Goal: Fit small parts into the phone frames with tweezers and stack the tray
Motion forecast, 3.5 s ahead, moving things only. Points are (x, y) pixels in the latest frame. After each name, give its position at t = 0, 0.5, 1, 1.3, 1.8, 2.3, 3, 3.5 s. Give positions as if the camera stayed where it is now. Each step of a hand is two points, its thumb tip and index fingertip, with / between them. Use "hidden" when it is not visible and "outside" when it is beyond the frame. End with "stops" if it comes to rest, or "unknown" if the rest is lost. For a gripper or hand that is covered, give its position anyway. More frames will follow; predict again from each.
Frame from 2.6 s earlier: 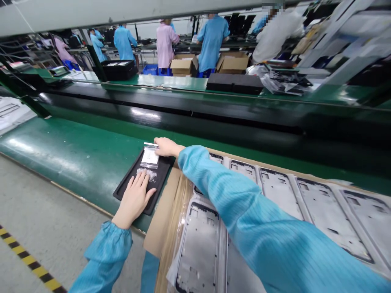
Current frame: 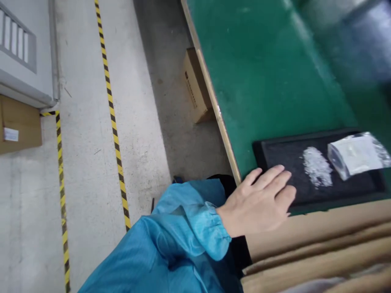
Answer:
black tray: (318, 171) (304, 153) (292, 129) (290, 106) (298, 95) (319, 165) (299, 152) (299, 152)
left hand: (286, 206)/(287, 187) (291, 187)/(295, 176) (276, 163)/(280, 136) (268, 138)/(269, 111) (268, 133)/(267, 118) (280, 199)/(270, 194) (314, 176)/(294, 174) (323, 162)/(307, 158)

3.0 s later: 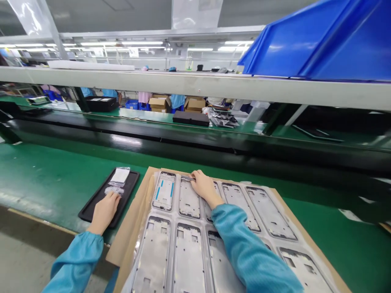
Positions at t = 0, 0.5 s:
left hand: (119, 197)/(120, 201) (118, 189)/(117, 192)

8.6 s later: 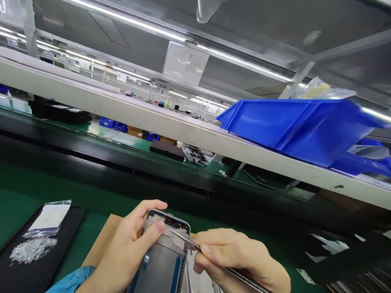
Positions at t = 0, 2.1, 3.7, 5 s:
metal tweezers: (214, 259) (228, 253) (187, 246) (183, 244)
phone frame: (162, 260) (150, 251) (171, 285) (171, 285)
phone frame: hidden (208, 287) (208, 287) outside
left hand: (166, 219)/(165, 206) (152, 214)/(152, 228) unknown
right hand: (194, 254)/(196, 253) (208, 241)/(196, 253) (183, 248)/(186, 244) (179, 244)/(184, 245)

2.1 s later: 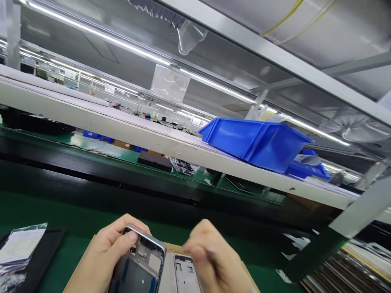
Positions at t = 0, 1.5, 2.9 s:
metal tweezers: (209, 253) (177, 261) (173, 259)
phone frame: (139, 270) outside outside
phone frame: (187, 277) (187, 277) outside
right hand: (193, 244)/(184, 258) (173, 263)/(176, 259) (169, 260)/(174, 260)

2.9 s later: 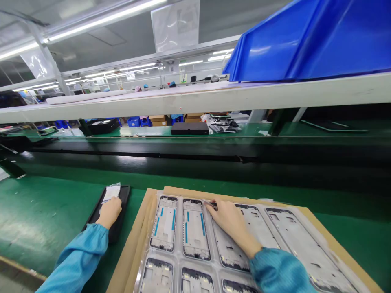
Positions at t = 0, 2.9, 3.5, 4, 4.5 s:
metal tweezers: (211, 204) hidden (165, 199) (189, 195) (198, 197)
phone frame: (229, 238) (132, 213) (132, 213) (173, 234) (171, 235)
left hand: (122, 207)/(119, 205) (137, 184)/(137, 186) (137, 179)/(139, 176) (176, 215)/(169, 210) (181, 210)/(174, 202)

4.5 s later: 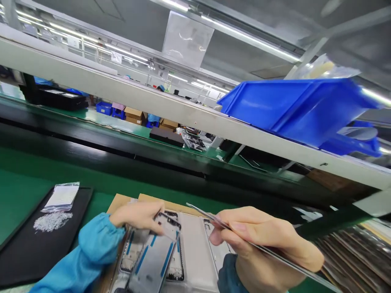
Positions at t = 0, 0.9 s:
metal tweezers: (257, 245) (209, 223)
phone frame: (153, 259) (152, 239)
left hand: (166, 228)/(157, 217) (162, 196)/(165, 191)
right hand: (221, 234)/(234, 230) (181, 213)/(181, 214)

